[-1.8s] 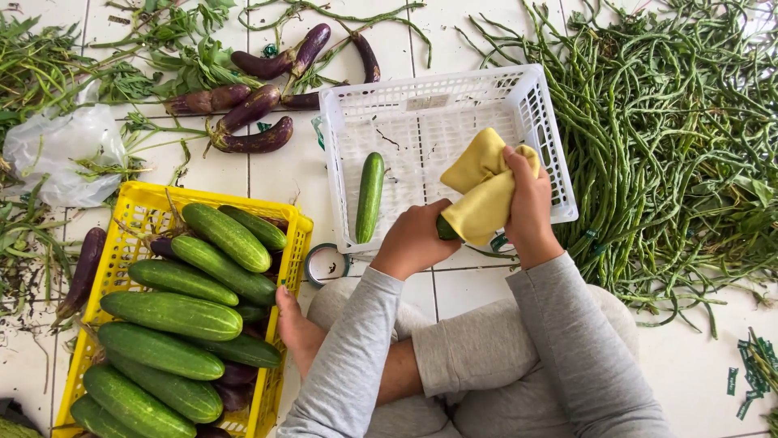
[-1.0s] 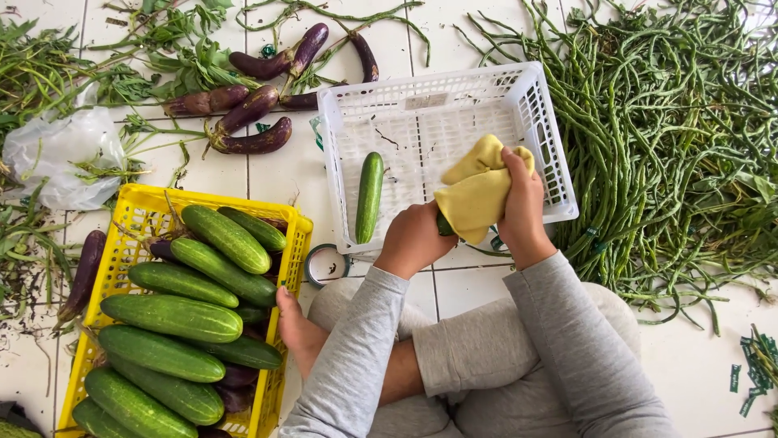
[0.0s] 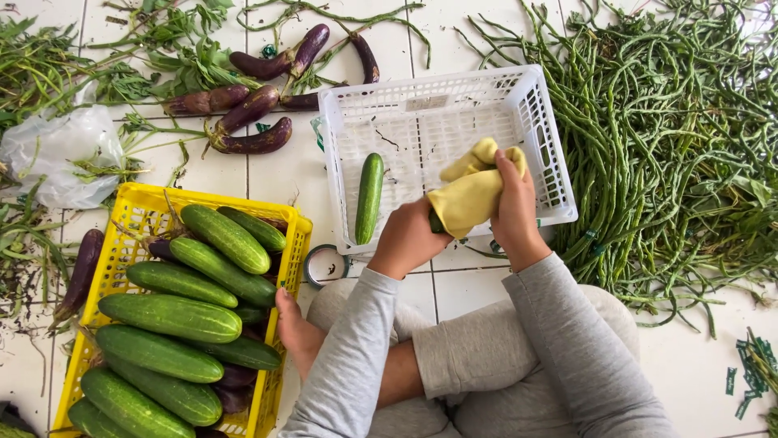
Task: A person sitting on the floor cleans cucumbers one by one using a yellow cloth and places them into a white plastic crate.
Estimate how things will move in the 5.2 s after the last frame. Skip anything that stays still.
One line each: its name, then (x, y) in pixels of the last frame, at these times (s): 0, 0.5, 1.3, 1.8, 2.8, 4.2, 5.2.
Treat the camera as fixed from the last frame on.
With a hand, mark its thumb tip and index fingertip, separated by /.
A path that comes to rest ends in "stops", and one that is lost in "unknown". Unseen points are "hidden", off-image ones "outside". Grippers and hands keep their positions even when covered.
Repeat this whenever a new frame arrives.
green cucumber: (447, 217) (411, 165) (399, 182) (463, 194) (484, 201) (461, 203) (462, 198)
yellow cloth: (473, 192) (452, 214) (422, 211) (487, 178) (491, 193) (478, 205) (474, 202)
left hand: (451, 232)/(447, 201) (410, 171)/(383, 149) (358, 175)/(384, 143) (433, 195)/(439, 157) (478, 209)/(464, 160) (461, 233)/(453, 211) (459, 229)/(451, 216)
right hand: (504, 149)/(502, 154) (478, 175)/(467, 163) (427, 222)/(421, 169) (498, 156)/(481, 134) (522, 153)/(517, 153) (499, 149)/(498, 172) (505, 157)/(506, 159)

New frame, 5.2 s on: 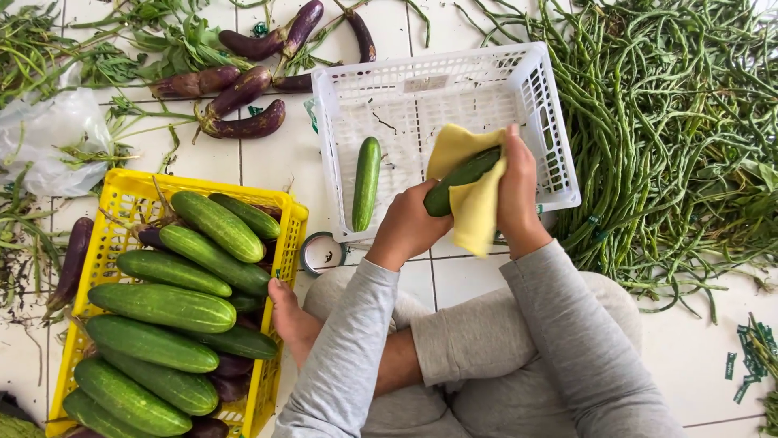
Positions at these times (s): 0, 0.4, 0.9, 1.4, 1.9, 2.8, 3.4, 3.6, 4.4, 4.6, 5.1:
green cucumber: (459, 184) (456, 183) (458, 187) (457, 194) (460, 192) (461, 231) (457, 195) (459, 218) (451, 157) (417, 153) (476, 172)
yellow cloth: (472, 189) (468, 194) (472, 194) (472, 200) (489, 197) (476, 212) (472, 201) (482, 217) (483, 178) (455, 194) (488, 206)
left hand: (456, 217)/(448, 203) (454, 208)/(446, 198) (449, 209)/(452, 201) (451, 221)/(450, 213) (460, 217)/(457, 215) (462, 241)/(458, 244) (460, 224)/(456, 224) (460, 246)/(458, 245) (423, 163)/(427, 140) (406, 155)/(399, 140) (493, 194)/(472, 148)
right hand: (505, 140)/(507, 142) (495, 141)/(487, 122) (499, 139)/(496, 136) (496, 136)/(485, 152) (511, 145)/(501, 128) (506, 166)/(506, 176) (482, 147)/(487, 157) (502, 172)/(508, 178) (530, 133)/(528, 152) (492, 162)/(480, 143) (507, 171)/(509, 110)

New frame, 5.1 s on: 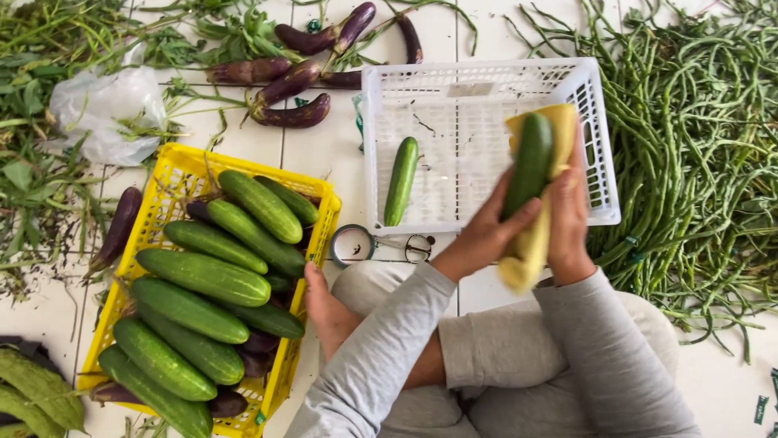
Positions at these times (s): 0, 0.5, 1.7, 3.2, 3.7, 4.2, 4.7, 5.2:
green cucumber: (528, 174) (478, 152) (546, 200) (534, 195) (504, 177) (516, 228) (425, 144) (408, 154)
yellow cloth: (539, 207) (491, 212) (561, 204) (571, 213) (584, 190) (537, 200) (451, 179) (497, 219)
left hand: (544, 196)/(522, 153) (478, 164)/(475, 133) (545, 228)/(542, 210) (541, 238)/(537, 210) (525, 208)/(511, 187) (514, 201)/(528, 204) (389, 153)/(427, 126) (430, 157)/(400, 140)
right hand: (563, 173)/(569, 117) (503, 200)/(510, 146) (653, 140)/(618, 167) (619, 142)/(579, 148) (633, 134)/(628, 126) (571, 158)/(555, 186) (437, 212)/(458, 155) (506, 178)/(497, 167)

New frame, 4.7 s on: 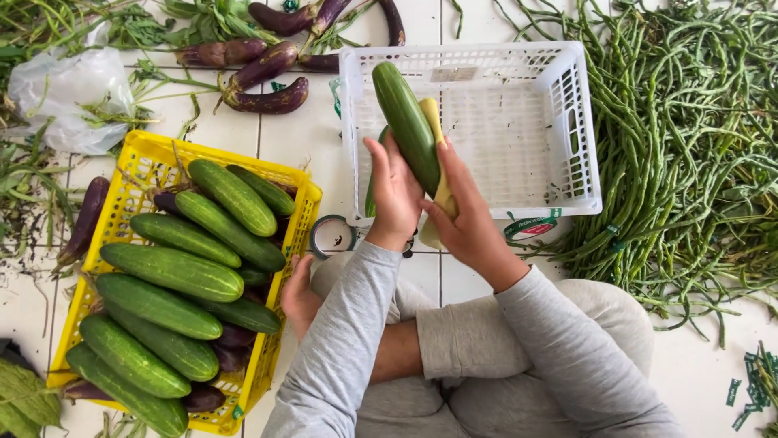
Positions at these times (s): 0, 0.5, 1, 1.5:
green cucumber: (407, 127) (391, 137) (411, 156) (414, 160)
yellow cloth: (435, 164) (483, 204) (497, 183) (492, 181)
left hand: (369, 137)/(410, 106) (413, 140)/(382, 121) (413, 174)/(421, 155) (407, 172)/(404, 150)
right hand: (421, 199)/(442, 139) (493, 162)/(484, 150) (535, 145)/(529, 132) (524, 145)/(516, 134)

